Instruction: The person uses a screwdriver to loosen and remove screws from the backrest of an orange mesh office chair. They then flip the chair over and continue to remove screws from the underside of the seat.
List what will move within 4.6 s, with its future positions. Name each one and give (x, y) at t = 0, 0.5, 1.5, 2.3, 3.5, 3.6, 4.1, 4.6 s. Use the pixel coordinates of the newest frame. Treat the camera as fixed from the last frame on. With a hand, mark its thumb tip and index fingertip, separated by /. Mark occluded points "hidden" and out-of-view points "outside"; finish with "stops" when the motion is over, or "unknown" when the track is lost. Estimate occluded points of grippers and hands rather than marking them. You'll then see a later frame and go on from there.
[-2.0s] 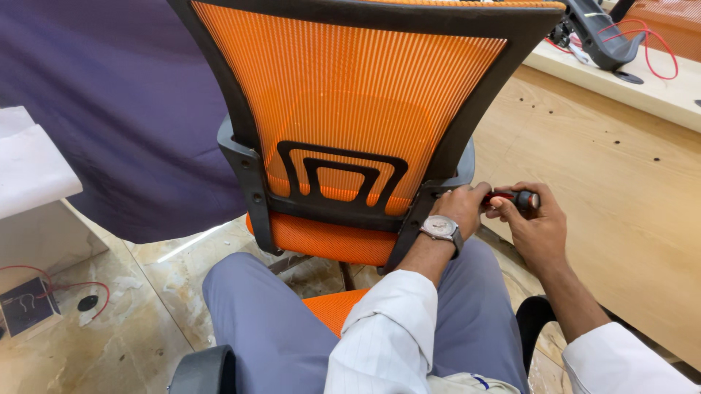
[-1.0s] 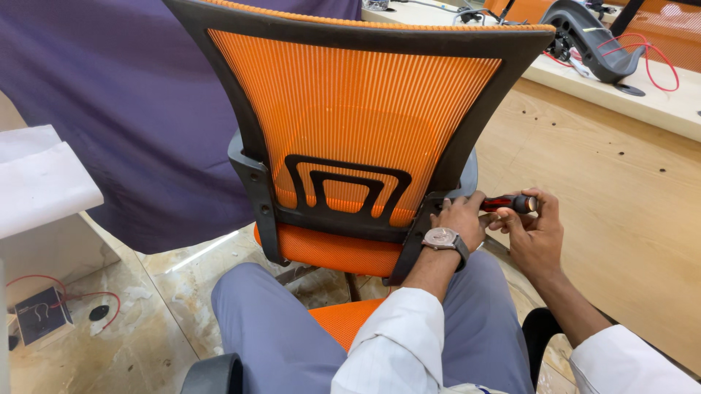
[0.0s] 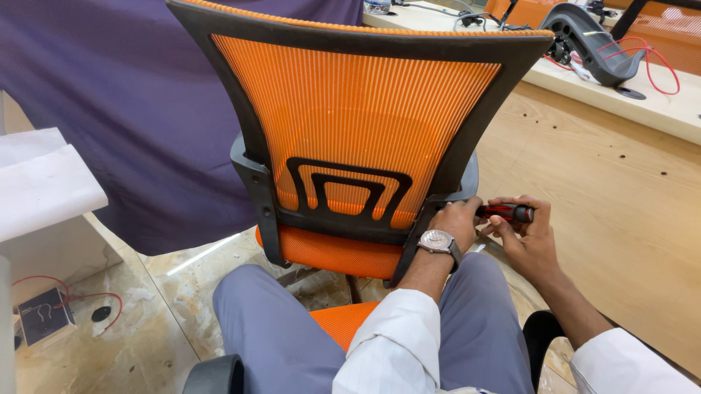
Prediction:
right hand: (494, 219)/(516, 202) (490, 224)/(509, 204) (491, 224)/(508, 198) (491, 219)/(508, 196) (492, 214)/(513, 197) (496, 213)/(519, 198) (477, 224)/(499, 207) (484, 220)/(508, 193)

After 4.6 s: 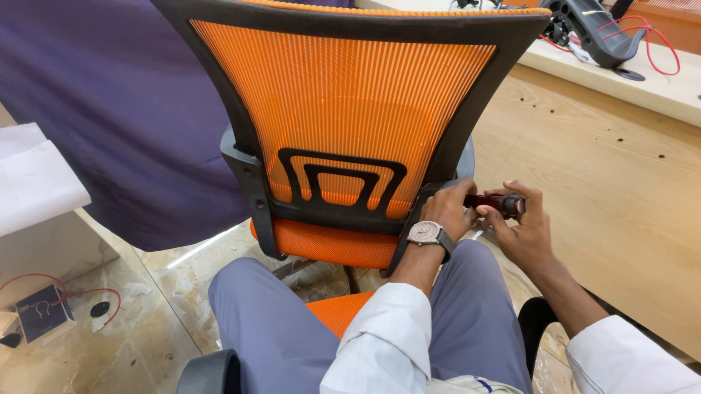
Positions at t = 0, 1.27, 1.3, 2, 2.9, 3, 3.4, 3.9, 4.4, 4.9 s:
right hand: (484, 210)/(508, 184) (491, 216)/(487, 197) (491, 219)/(483, 201) (487, 224)/(484, 204) (483, 212)/(493, 186) (486, 215)/(493, 187) (487, 209)/(507, 189) (491, 218)/(505, 193) (485, 214)/(485, 195) (487, 212)/(498, 185)

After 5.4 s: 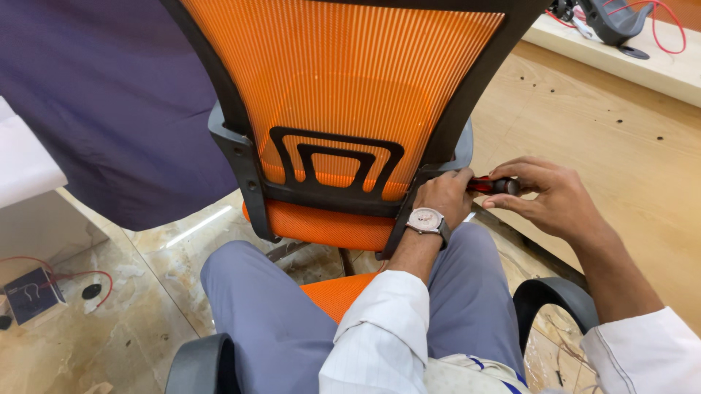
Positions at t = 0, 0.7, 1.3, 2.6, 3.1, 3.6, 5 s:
right hand: (489, 204)/(492, 175) (506, 196)/(496, 173) (503, 197)/(504, 172) (502, 205)/(500, 183) (507, 195)/(498, 181) (510, 187)/(508, 169) (512, 191)/(502, 170)

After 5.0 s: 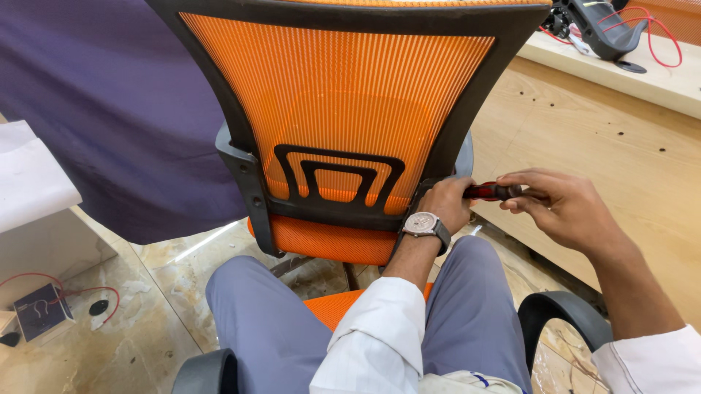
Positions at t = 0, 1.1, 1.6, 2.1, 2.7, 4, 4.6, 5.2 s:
right hand: (512, 201)/(502, 180) (505, 200)/(497, 178) (498, 212)/(488, 190) (500, 208)/(495, 182) (504, 204)/(506, 180) (502, 208)/(506, 186) (505, 206)/(504, 181) (502, 208)/(492, 187)

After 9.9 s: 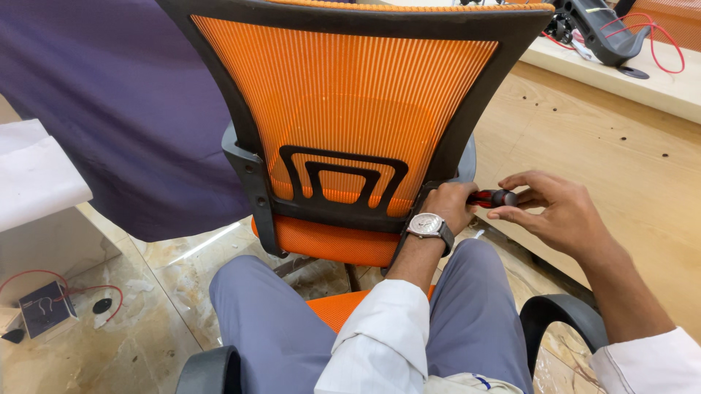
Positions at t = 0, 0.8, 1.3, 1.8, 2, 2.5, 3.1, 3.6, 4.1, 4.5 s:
left hand: (477, 207)/(478, 191) (474, 204)/(473, 191) (477, 207)/(473, 195) (475, 205)/(466, 185) (470, 202)/(470, 191) (470, 206)/(474, 195) (472, 209)/(473, 195) (471, 207)/(474, 194) (479, 212)/(480, 190) (472, 205)/(463, 189)
right hand: (497, 213)/(503, 185) (507, 210)/(503, 184) (499, 215)/(505, 190) (503, 211)/(505, 185) (505, 213)/(505, 185) (506, 212)/(501, 185) (512, 209)/(500, 193) (512, 207)/(497, 191) (493, 220)/(485, 196) (480, 195)/(496, 175)

